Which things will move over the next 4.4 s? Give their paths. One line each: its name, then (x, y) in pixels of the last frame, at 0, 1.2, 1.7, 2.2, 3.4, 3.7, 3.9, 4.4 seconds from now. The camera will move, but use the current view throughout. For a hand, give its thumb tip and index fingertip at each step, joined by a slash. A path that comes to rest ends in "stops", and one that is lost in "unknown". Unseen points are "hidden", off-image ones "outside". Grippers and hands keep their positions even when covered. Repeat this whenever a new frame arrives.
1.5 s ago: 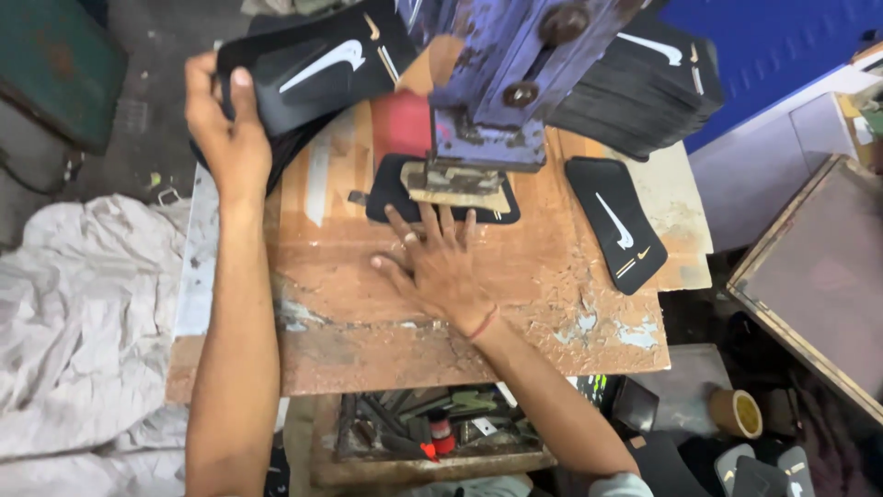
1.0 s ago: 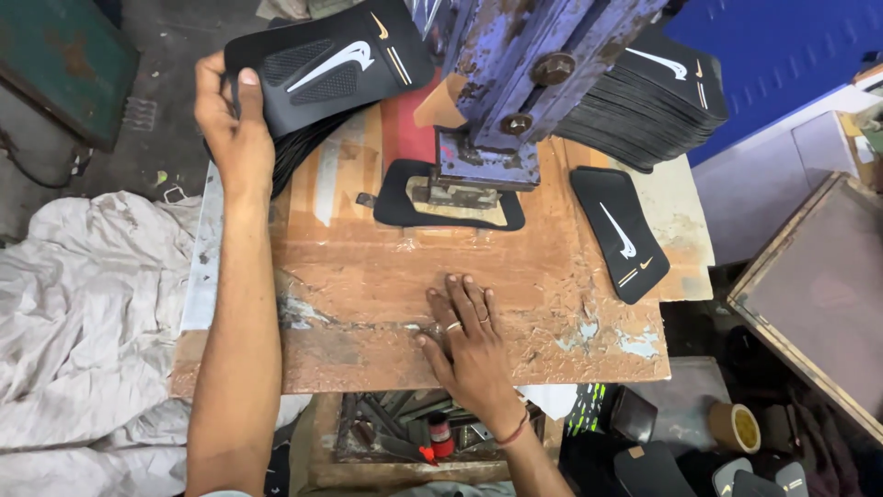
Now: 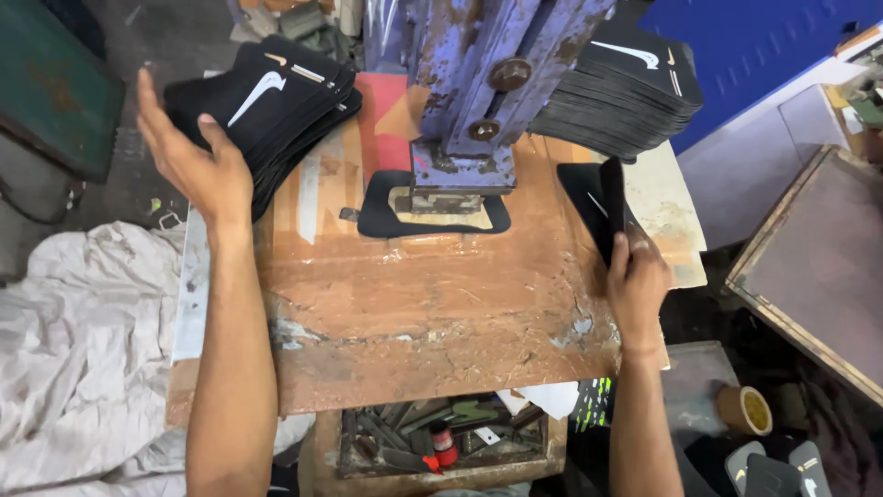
black slipper strap piece with white swoosh: (433, 206) (433, 206) (433, 206) (433, 206) (295, 97) (297, 98) (289, 100) (277, 95)
black slipper strap piece with white swoosh: (615, 210) (483, 294) (490, 287) (497, 287) (447, 210) stops
right hand: (611, 241)/(616, 246) (471, 327)/(485, 304) (477, 322)/(490, 299) (476, 317)/(489, 297) (379, 281)/(389, 224) (363, 280)/(378, 223) (375, 283)/(387, 228) (430, 336)/(432, 285)

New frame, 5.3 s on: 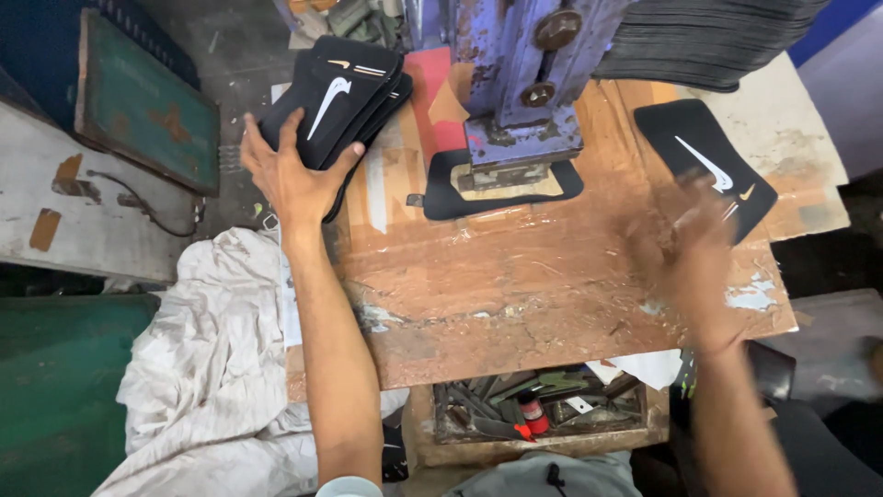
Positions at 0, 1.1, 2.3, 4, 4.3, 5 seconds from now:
black slipper strap piece with white swoosh: (502, 184) (502, 184) (348, 83) (366, 106) stops
black slipper strap piece with white swoosh: (705, 166) (535, 260) (500, 173) (517, 177) stops
stack of black swoosh strap pieces: (711, 21) (711, 21) (711, 21) (711, 21) (711, 21) outside
left hand: (356, 148)/(300, 112) (318, 115)/(267, 88) (289, 109)/(286, 96) unknown
right hand: (622, 232)/(648, 196) (528, 292)/(538, 283) (436, 256)/(446, 198) (522, 316)/(520, 282) (527, 316)/(529, 283) outside/(724, 6)

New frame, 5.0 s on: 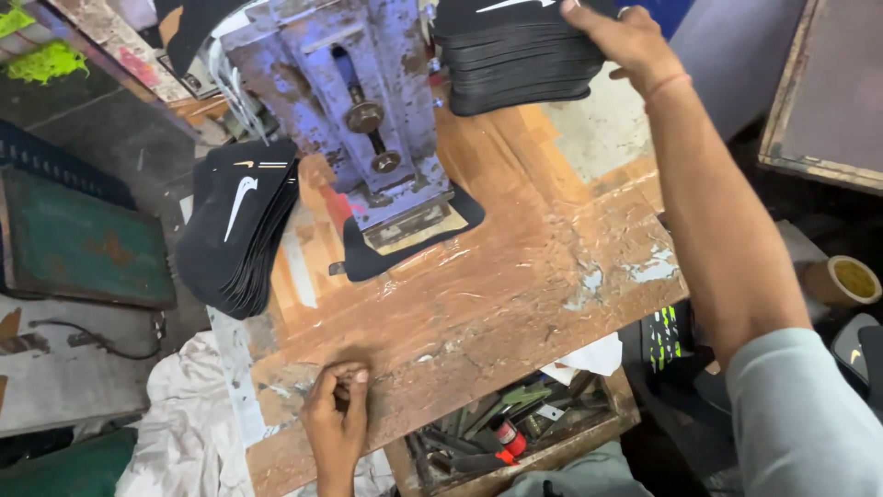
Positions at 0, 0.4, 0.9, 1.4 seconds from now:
stack of black swoosh strap pieces: (521, 28) (563, 29) (574, 47) (614, 153)
left hand: (360, 373)/(357, 368) (379, 369)/(371, 359) (366, 375)/(354, 367) (331, 250)/(315, 230)
right hand: (574, 3)/(588, 29) (602, 26)/(647, 29) (633, 39)/(623, 41) (666, 160)/(745, 110)

